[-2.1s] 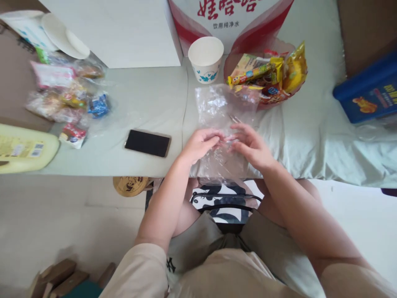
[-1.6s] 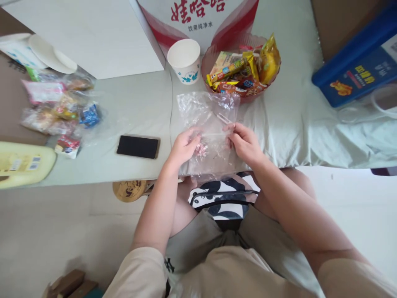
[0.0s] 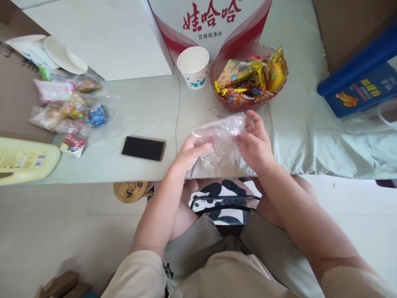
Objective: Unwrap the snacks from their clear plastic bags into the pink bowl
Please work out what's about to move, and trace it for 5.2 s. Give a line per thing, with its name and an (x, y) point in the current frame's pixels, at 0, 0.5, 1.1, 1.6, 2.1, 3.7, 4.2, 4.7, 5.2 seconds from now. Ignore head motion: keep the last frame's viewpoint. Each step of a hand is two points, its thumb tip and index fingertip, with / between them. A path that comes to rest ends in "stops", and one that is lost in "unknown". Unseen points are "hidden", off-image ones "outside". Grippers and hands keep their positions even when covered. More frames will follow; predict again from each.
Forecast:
empty clear plastic bag: (219, 139) (216, 138) (230, 131) (218, 134) (205, 129) hidden hidden hidden hidden
clear plastic bag for the blue snack: (102, 121) (102, 121) (102, 121) (102, 121) (102, 121) (102, 121) (106, 117) (46, 98) (213, 143)
blue cookie packet: (97, 117) (97, 117) (97, 117) (97, 117) (97, 117) (97, 117) (96, 110) (2, 121) (208, 131)
left hand: (212, 144)/(210, 136) (203, 135)/(199, 134) (198, 131)/(188, 128) (220, 141)/(218, 135) (208, 130)/(201, 127) (96, 116)/(83, 116) (109, 110)/(96, 106) outside/(67, 99) (217, 136)/(210, 129)
right hand: (238, 131)/(243, 113) (231, 138)/(229, 133) (238, 131)/(246, 127) (221, 140)/(225, 141) (225, 131)/(226, 132) (207, 148)/(208, 151) (206, 148)/(206, 152) (210, 152)/(206, 154) (217, 136)/(212, 119)

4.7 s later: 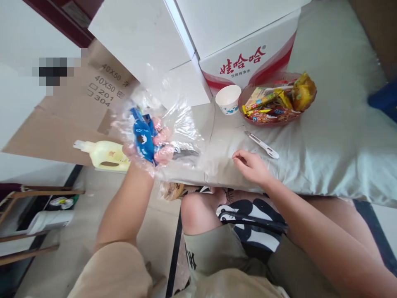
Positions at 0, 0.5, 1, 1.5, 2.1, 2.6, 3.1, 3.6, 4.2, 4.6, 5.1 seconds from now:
clear plastic bag for the blue snack: (158, 126) (239, 153) (239, 154) (242, 166) (246, 154) (239, 154) (251, 153) (246, 162) (246, 143) (239, 139) (232, 136)
blue cookie packet: (143, 135) (235, 143) (239, 143) (248, 163) (247, 143) (239, 143) (248, 152) (246, 162) (246, 143) (239, 139) (231, 136)
white utility knife: (263, 145) (263, 145) (263, 145) (263, 145) (263, 145) (263, 145) (263, 145) (263, 145) (261, 142) (260, 140) (250, 140)
left hand: (142, 120)/(160, 125) (242, 147)/(237, 142) (243, 149)/(247, 143) (244, 169)/(253, 162) (242, 140)/(244, 132) (237, 140)/(238, 135) (248, 151)/(247, 145) (246, 164)/(250, 148) (248, 155)/(242, 131) unknown
right hand: (235, 160)/(232, 162) (242, 147)/(239, 133) (237, 153)/(232, 143) (245, 157)/(246, 147) (251, 156)/(240, 147) (250, 156)/(242, 148) (250, 149)/(252, 151) (249, 151)/(250, 151) (248, 151)/(250, 148) (263, 149)/(264, 141) (255, 150)/(251, 141)

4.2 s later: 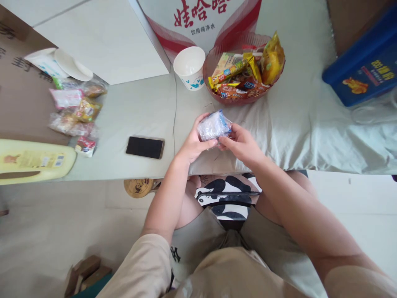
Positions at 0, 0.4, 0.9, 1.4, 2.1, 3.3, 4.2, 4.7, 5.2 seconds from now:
clear plastic bag for the blue snack: (215, 127) (206, 123) (198, 119) (182, 118) (202, 124) (206, 136) (203, 154) (197, 155) (201, 154)
blue cookie packet: (215, 127) (206, 124) (197, 119) (182, 119) (205, 125) (208, 135) (207, 144) (218, 137) (277, 83)
white utility knife: (231, 125) (229, 123) (219, 124) (222, 122) (226, 126) (225, 125) (229, 126) stops
right hand: (217, 137)/(219, 133) (232, 133)/(233, 123) (225, 135)/(220, 125) (231, 133)/(223, 121) (227, 136)/(220, 123) (227, 139)/(217, 127) (214, 149)/(201, 135) (214, 143)/(210, 128) (268, 83)/(284, 61)

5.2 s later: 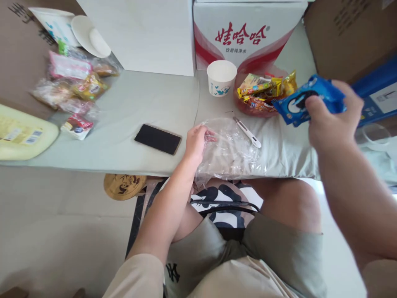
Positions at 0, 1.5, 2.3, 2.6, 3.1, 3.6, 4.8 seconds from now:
clear plastic bag for the blue snack: (228, 151) (223, 154) (241, 151) (244, 141) (245, 149) (239, 152) (236, 151)
blue cookie packet: (308, 101) (268, 95) stops
left hand: (208, 129)/(208, 133) (205, 128)/(200, 119) (207, 151)/(211, 151) (215, 151)/(212, 145) (214, 134)/(208, 138) (204, 136)/(204, 137) (205, 143)/(204, 144)
right hand: (304, 99)/(313, 88) (253, 173)/(245, 168) (272, 157)/(270, 156) (268, 162)/(263, 165) (279, 150)/(275, 152) (280, 150)/(277, 149) (274, 152)/(274, 140)

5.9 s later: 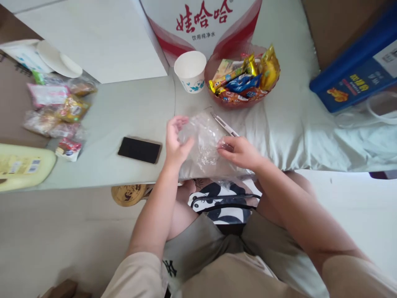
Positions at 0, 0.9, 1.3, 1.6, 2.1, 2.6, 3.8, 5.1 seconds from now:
clear plastic bag for the blue snack: (208, 145) (218, 133) (215, 142) (214, 142) (217, 135) (215, 132) (213, 122) (185, 58)
left hand: (194, 132)/(187, 117) (195, 132)/(194, 136) (195, 131)/(203, 137) (199, 127)/(200, 133) (211, 135)/(205, 135) (207, 132)/(206, 129) (220, 134)/(214, 126) (181, 73)/(181, 67)
right hand: (218, 151)/(220, 153) (233, 130)/(232, 141) (221, 135)/(225, 133) (229, 133)/(227, 117) (227, 127)/(227, 116) (225, 130)/(222, 127) (220, 136)/(222, 137) (207, 144)/(196, 145)

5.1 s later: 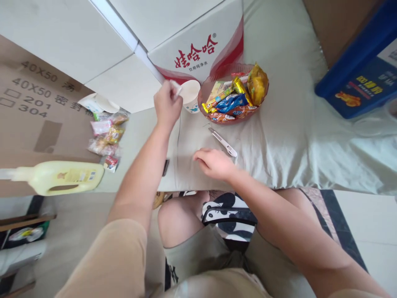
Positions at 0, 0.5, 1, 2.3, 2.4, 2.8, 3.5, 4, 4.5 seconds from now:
white utility knife: (224, 143) (224, 143) (224, 143) (222, 142) (223, 141) (216, 139) (209, 144) (205, 147) (216, 136)
small red and white snack in clear bag: (111, 163) (111, 163) (111, 163) (198, 147) (199, 144) (185, 135) (189, 138) (180, 136) (198, 146)
left hand: (177, 101)/(175, 99) (189, 89)/(190, 85) unknown
right hand: (200, 160)/(193, 161) (202, 159)/(195, 160) (202, 171)/(199, 172) (229, 148)/(230, 138) (229, 147)/(231, 138) (223, 145)/(223, 145) (213, 153)/(213, 147) (212, 155)/(204, 146) (224, 147)/(217, 136)

